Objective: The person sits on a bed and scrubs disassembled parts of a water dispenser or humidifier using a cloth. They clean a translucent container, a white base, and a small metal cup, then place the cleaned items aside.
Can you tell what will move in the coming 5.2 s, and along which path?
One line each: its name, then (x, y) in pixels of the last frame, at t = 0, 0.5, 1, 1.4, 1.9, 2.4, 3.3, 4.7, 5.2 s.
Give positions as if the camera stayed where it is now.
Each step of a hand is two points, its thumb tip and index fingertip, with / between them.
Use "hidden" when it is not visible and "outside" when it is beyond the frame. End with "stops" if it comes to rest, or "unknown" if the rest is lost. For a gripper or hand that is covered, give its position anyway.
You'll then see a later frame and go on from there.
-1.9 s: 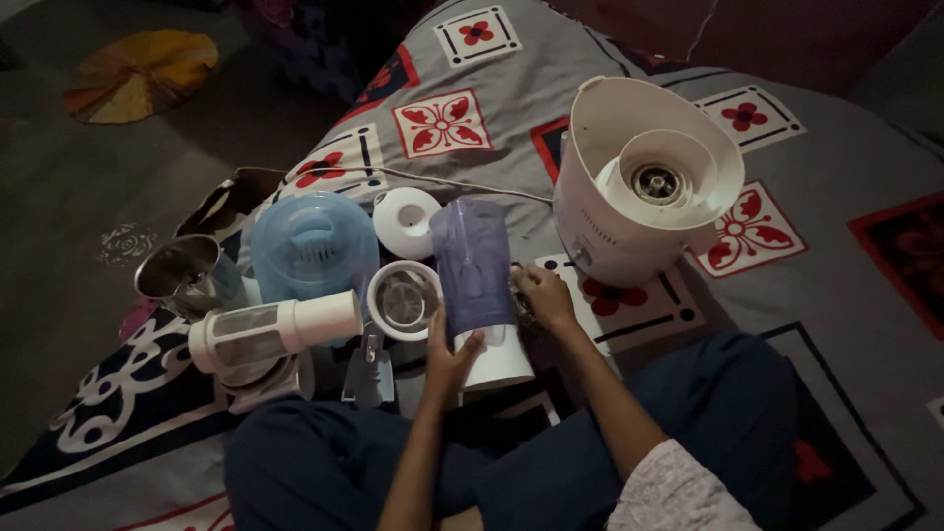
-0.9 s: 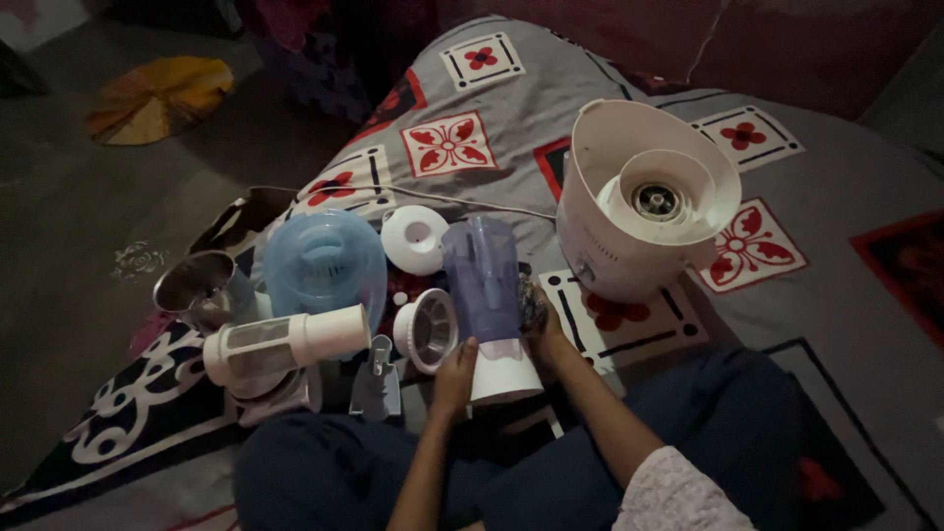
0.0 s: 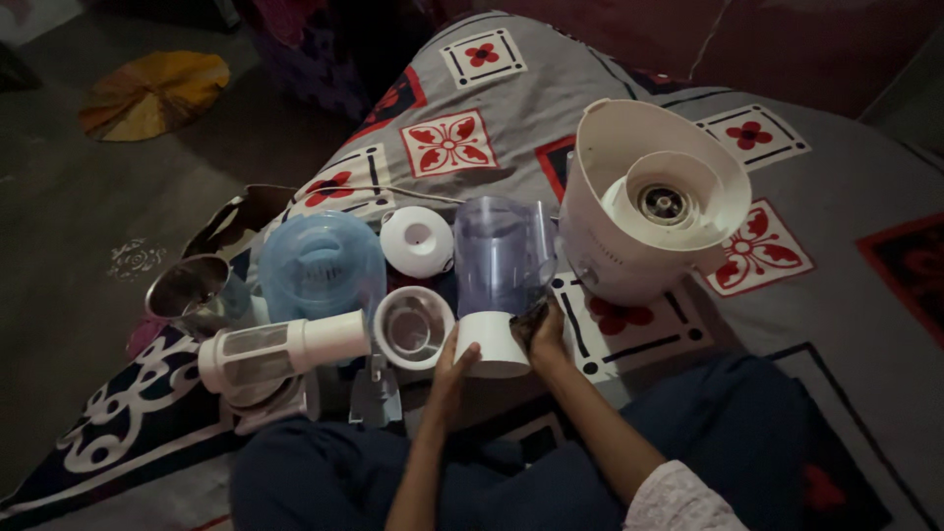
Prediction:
dark patterned cloth: (529, 322) (535, 319) (507, 324) (499, 309) (485, 291) (517, 284) (482, 259) (484, 299) (494, 235)
left hand: (473, 347)/(466, 323) (473, 354)/(474, 326) (490, 357)/(453, 316) (482, 360)/(457, 318) (500, 360)/(466, 320) (486, 350)/(471, 326) (491, 354)/(472, 325) (486, 354)/(466, 320) (496, 352)/(470, 316)
right hand: (551, 295)/(527, 298) (554, 300)/(535, 298) (520, 309)/(521, 323) (478, 315)/(490, 299) (490, 286)/(485, 266) (519, 299)/(526, 292) (475, 265)/(481, 228) (469, 312)/(499, 257) (466, 259)/(511, 206)

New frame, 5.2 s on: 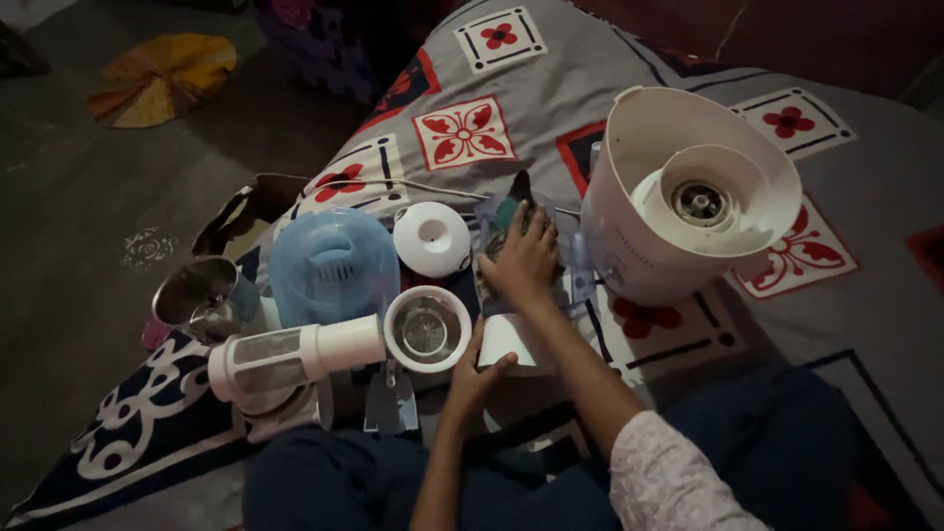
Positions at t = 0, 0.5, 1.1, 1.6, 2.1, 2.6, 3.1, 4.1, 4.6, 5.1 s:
dark patterned cloth: (509, 230) (506, 220) (508, 252) (500, 315) (500, 274) (502, 232) (505, 252) (498, 314) (495, 266) (493, 249)
left hand: (514, 356)/(485, 316) (513, 357)/(482, 319) (511, 359)/(486, 322) (501, 356)/(489, 328) (516, 361)/(496, 328) (518, 361)/(495, 327) (518, 365)/(497, 330) (518, 377)/(488, 330) (494, 372)/(496, 334) (494, 366)/(488, 328)
right hand: (479, 256)/(527, 200) (483, 236)/(521, 182) (502, 283)/(512, 230) (493, 341)/(483, 329) (506, 291)/(493, 277) (496, 236)/(491, 225) (505, 259)/(497, 244) (490, 318)/(484, 312) (487, 273)/(484, 266) (480, 252)/(482, 242)

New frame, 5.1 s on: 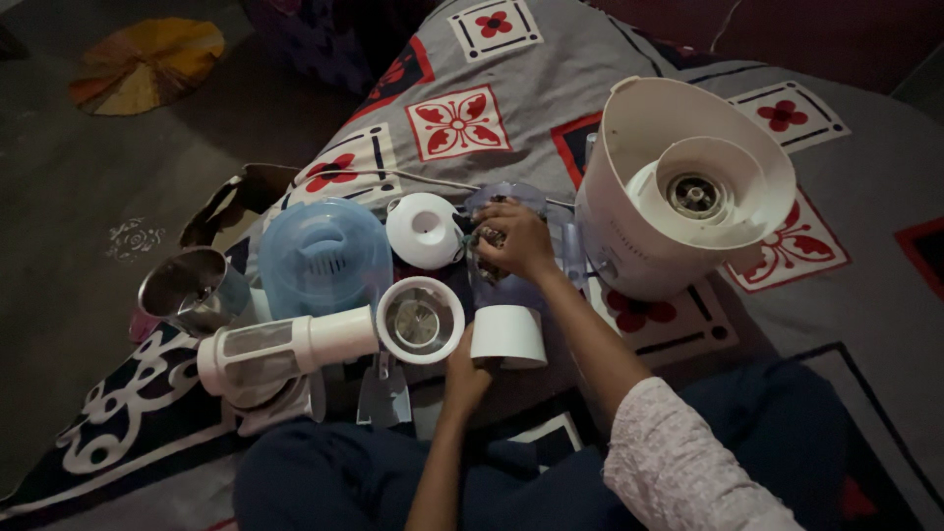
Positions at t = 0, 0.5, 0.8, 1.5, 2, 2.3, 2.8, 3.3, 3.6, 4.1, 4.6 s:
translucent purple blender jar with white base: (507, 276) (510, 276) (509, 274) (510, 272) (510, 273) (511, 275) (522, 279) (522, 281) (525, 282) (518, 273) (525, 289)
dark patterned cloth: (491, 237) (492, 269) (495, 306) (493, 296) (501, 246) (521, 242) (557, 254) (572, 283) (571, 292) (566, 282) (570, 248)
left hand: (491, 356)/(485, 317) (490, 357)/(488, 324) (489, 353)/(478, 325) (485, 354)/(481, 328) (488, 358)/(488, 325) (492, 358)/(487, 329) (491, 366)/(494, 341) (499, 361)/(473, 307) (503, 365)/(468, 307) (505, 365)/(477, 300) (507, 355)/(489, 311)
right hand: (478, 241)/(480, 231) (484, 270)/(483, 261) (489, 308)/(485, 301) (487, 305)/(481, 286) (494, 252)/(490, 216) (516, 260)/(538, 211) (557, 267)/(551, 274) (553, 283)/(530, 277) (562, 273)/(528, 272) (555, 293)/(530, 290) (566, 261)/(568, 248)

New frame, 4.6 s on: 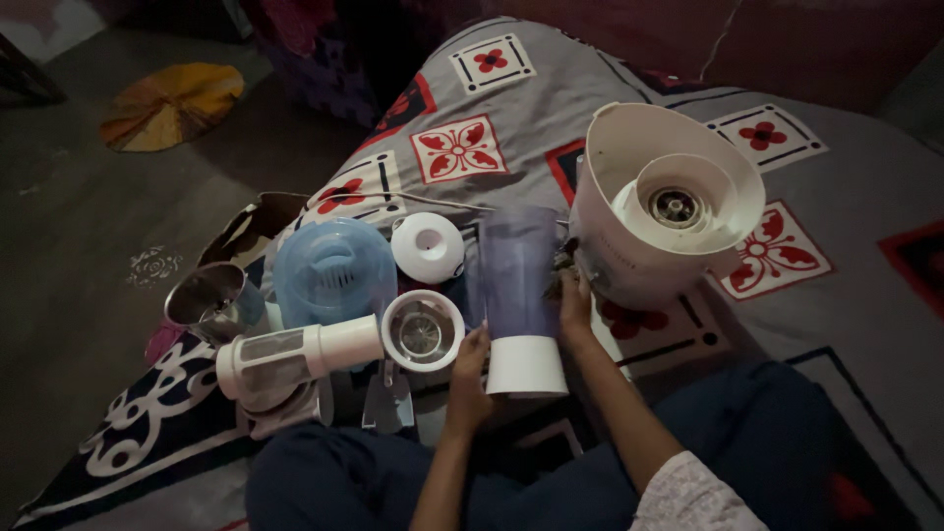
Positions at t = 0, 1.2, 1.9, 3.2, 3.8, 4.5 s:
dark patterned cloth: (565, 263) (516, 243) (503, 309) (515, 253) (496, 333) (496, 273)
left hand: (505, 363)/(487, 321) (509, 372)/(495, 323) (504, 382)/(493, 333) (498, 386)/(497, 329) (504, 379)/(495, 335) (500, 371)/(475, 325)
right hand: (561, 275)/(564, 263) (513, 256)/(511, 226) (499, 329)/(497, 315) (512, 269)/(507, 244) (496, 349)/(487, 335) (487, 284)/(486, 263)

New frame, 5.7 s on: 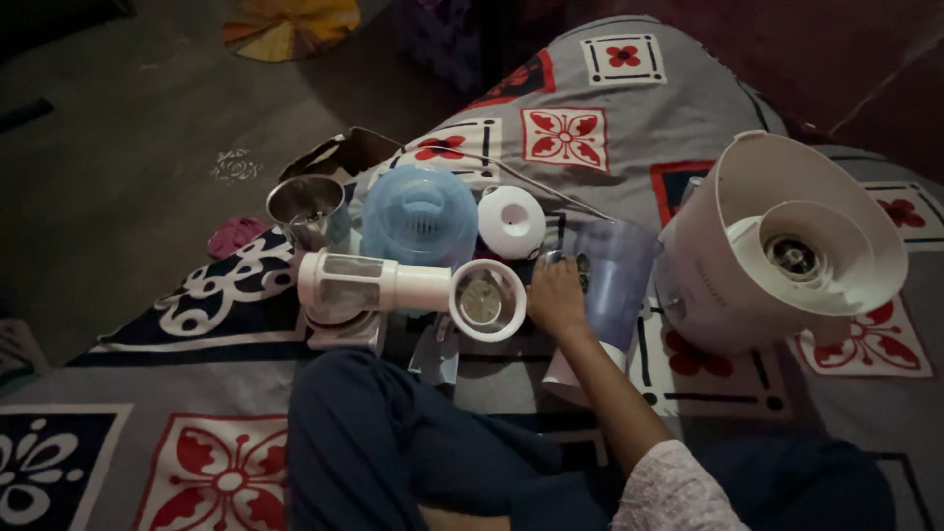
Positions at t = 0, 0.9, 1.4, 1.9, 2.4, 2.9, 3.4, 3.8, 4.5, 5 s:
translucent purple blender jar with white base: (603, 308) (603, 308) (603, 308) (603, 308) (614, 309) (597, 306) (589, 295) (589, 301) (599, 293) (595, 290)
dark patterned cloth: (569, 267) (572, 271) (572, 276) (598, 264) (596, 279) (651, 308) (637, 316) (633, 309) (626, 278) (635, 300)
left hand: (545, 385)/(543, 375) (553, 371)/(554, 361) (562, 361)/(564, 351) (544, 339)/(537, 319) (574, 369)/(566, 364) (580, 401)/(575, 343) (563, 359)/(553, 310) (555, 361)/(567, 315) (535, 362)/(561, 310) (544, 353)/(554, 316)
right hand: (525, 288)/(545, 257) (529, 290)/(545, 260) (532, 292)/(545, 265) (580, 291)/(586, 260) (592, 291)/(612, 248) (659, 303)/(635, 299) (647, 313)/(613, 309) (643, 315)/(608, 314) (624, 297)/(648, 276) (642, 300)/(626, 297)

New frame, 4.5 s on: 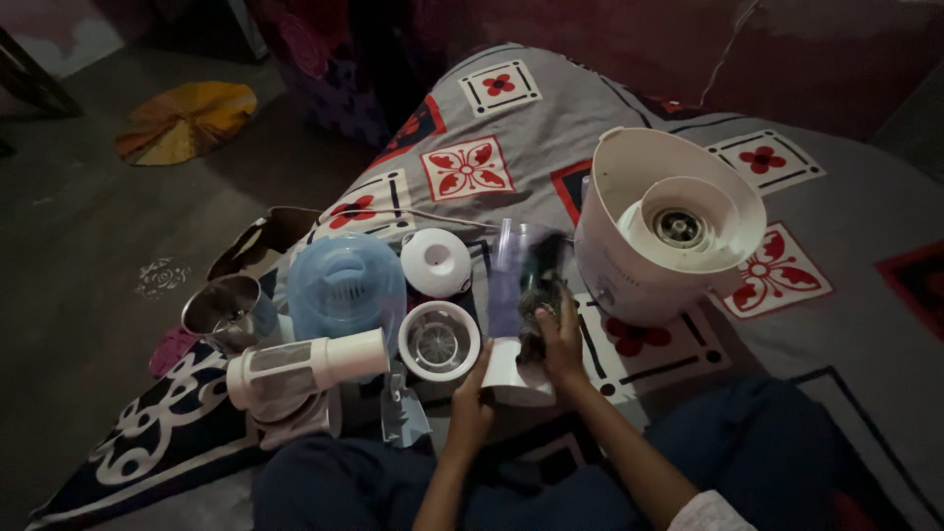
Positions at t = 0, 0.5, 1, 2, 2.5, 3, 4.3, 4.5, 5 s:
dark patterned cloth: (540, 292) (563, 305) (523, 316) (515, 322) (517, 328) (519, 307) (503, 265) (499, 293) (486, 292)
left hand: (482, 398)/(489, 341) (489, 385)/(488, 347) (480, 387)/(487, 346) (487, 385)/(488, 353) (510, 395)/(492, 341) (543, 342)/(528, 313) (536, 330)/(512, 311) (541, 330)/(511, 301) (523, 319)/(503, 301)
right hand: (541, 310)/(560, 283) (568, 304)/(556, 304) (529, 314)/(540, 278) (520, 319)/(530, 289) (513, 312)/(531, 287) (512, 315)/(514, 294) (503, 250)/(503, 243) (499, 287)/(504, 281) (484, 295)/(486, 280)

